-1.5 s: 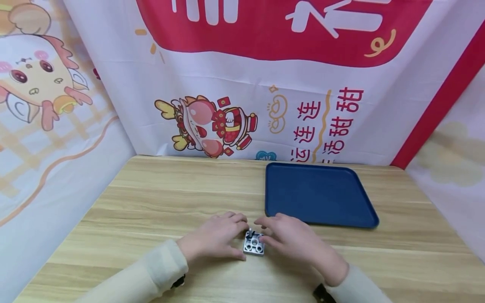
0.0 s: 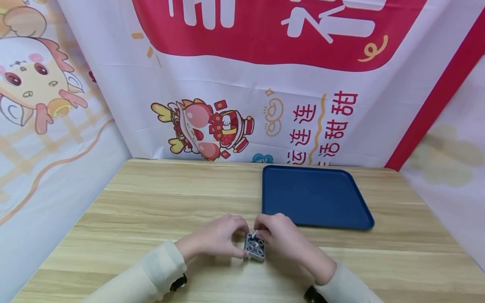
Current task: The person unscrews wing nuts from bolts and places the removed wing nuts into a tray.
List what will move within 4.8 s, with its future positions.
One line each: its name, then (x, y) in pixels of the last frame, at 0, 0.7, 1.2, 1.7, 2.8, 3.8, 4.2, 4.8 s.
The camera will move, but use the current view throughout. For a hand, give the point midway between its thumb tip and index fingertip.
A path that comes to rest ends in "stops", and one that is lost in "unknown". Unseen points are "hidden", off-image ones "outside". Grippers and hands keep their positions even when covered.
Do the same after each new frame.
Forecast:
square metal plate with bolt: (255, 247) (258, 219) (259, 208) (262, 197) (262, 197) (265, 198) stops
black wing nut: (253, 238) (259, 213) (261, 201) (268, 192) (267, 194) (271, 196) stops
left hand: (246, 245) (252, 215) (255, 203) (260, 192) (258, 199) (261, 200) stops
right hand: (253, 230) (262, 207) (266, 195) (273, 189) (271, 192) stops

